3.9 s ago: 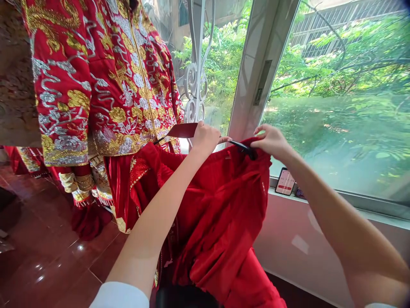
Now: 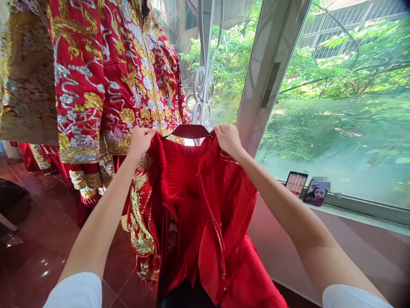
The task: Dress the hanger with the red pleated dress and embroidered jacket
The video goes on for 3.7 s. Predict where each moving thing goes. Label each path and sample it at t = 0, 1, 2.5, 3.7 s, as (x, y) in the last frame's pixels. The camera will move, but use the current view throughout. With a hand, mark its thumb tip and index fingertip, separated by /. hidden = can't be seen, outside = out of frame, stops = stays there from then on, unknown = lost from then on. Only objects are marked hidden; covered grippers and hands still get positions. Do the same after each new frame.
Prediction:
red pleated dress with gold embroidery: (191, 210) (201, 202) (200, 208) (188, 208)
left hand: (156, 130)/(150, 140) (217, 129)/(211, 135) (218, 127)/(213, 131) (156, 146)/(161, 140)
right hand: (214, 127)/(219, 138) (256, 176)/(248, 178) (224, 156)/(224, 158) (189, 131)/(195, 122)

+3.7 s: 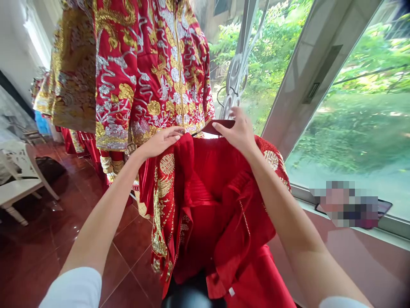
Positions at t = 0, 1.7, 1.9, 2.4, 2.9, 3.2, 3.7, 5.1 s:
red pleated dress with gold embroidery: (208, 205) (212, 201) (215, 202) (214, 204) (225, 196) (222, 202) (218, 200) (210, 202)
left hand: (181, 138)/(185, 133) (205, 211)/(210, 209) (194, 196)/(198, 196) (240, 131)/(243, 127) (248, 126)/(250, 123) (245, 126)/(245, 123) (247, 127)/(245, 127) (234, 126)/(238, 115)
right hand: (216, 125)/(223, 115) (224, 209)/(228, 203) (242, 206)/(243, 202) (258, 152)/(256, 156) (311, 105)/(328, 109) (266, 138)/(271, 148) (290, 143)/(285, 158) (279, 158)/(281, 162)

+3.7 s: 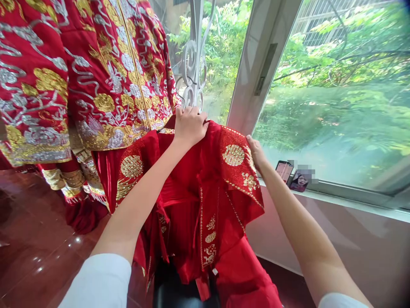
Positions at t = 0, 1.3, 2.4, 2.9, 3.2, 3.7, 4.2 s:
red pleated dress with gold embroidery: (191, 197) (185, 200) (186, 209) (187, 197) stops
left hand: (208, 122)/(207, 122) (194, 122)/(198, 110) (130, 143)/(136, 149) (185, 237)/(189, 232) unknown
right hand: (246, 134)/(243, 147) (239, 148)/(241, 152) (254, 151)/(254, 159) (189, 203)/(191, 202) (165, 237)/(167, 249) (181, 228)/(182, 237) (186, 218)/(183, 225)

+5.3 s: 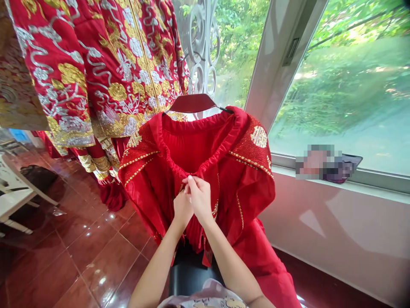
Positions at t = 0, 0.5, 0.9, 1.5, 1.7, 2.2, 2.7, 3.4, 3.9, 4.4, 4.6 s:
red pleated dress with gold embroidery: (197, 180) (197, 183) (197, 184) (197, 185) (197, 186) (197, 188) (197, 185) (197, 189) stops
left hand: (192, 191)/(195, 193) (193, 172)/(192, 173) (195, 205)/(200, 212) (190, 209)/(190, 201) (185, 198)/(188, 197) (188, 187)/(182, 184) (123, 200)/(137, 200) (196, 186)/(186, 195) (142, 150)/(141, 157) (178, 157)/(180, 154) (183, 159)/(179, 158)
right hand: (189, 177)/(184, 186) (198, 178)/(197, 183) (204, 183)/(203, 189) (194, 195)/(195, 199) (192, 196)/(194, 202) (189, 199)/(191, 206) (188, 197)/(192, 205) (207, 189)/(205, 183) (223, 157)/(221, 161) (193, 154)/(198, 155) (196, 151)/(196, 156)

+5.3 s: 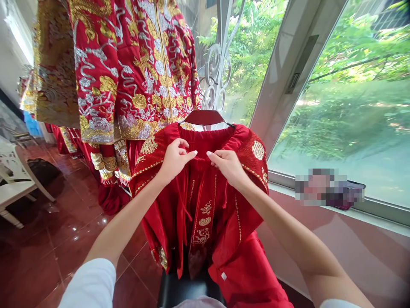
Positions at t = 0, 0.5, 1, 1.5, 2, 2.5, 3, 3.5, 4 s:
left hand: (197, 153)/(189, 151) (178, 148)/(172, 147) (193, 136)/(190, 137) (202, 150)/(201, 152) (199, 151)/(200, 154) (204, 147)/(196, 149) (188, 142)/(186, 145) (178, 137)/(179, 139) (175, 131)/(173, 133)
right hand: (207, 153)/(215, 166) (229, 150)/(228, 151) (217, 148)/(216, 122) (206, 148)/(198, 131) (207, 148)/(202, 129) (217, 145)/(220, 127) (220, 149)/(213, 141) (234, 132)/(228, 136) (229, 133)/(231, 139)

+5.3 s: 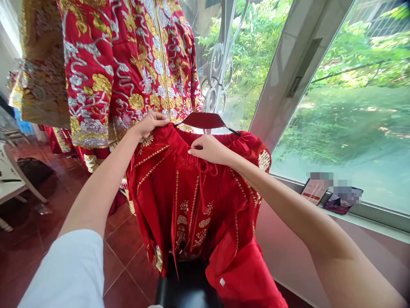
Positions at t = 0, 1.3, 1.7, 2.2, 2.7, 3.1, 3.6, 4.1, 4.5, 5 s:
left hand: (172, 121)/(167, 124) (176, 128)/(175, 129) (173, 122)/(169, 126) (175, 123)/(161, 131) (168, 138)/(168, 136) (161, 123)/(160, 133) (182, 137)/(177, 139) (177, 132)/(181, 128) (171, 125)/(165, 132) (174, 126)/(173, 131)
right hand: (190, 151)/(199, 157) (197, 149)/(198, 153) (189, 149)/(194, 156) (186, 135)/(185, 139) (183, 148)/(189, 153) (182, 141)/(192, 149) (190, 143)/(197, 152) (196, 142)/(199, 150) (191, 144)/(192, 152) (187, 138)/(193, 150)

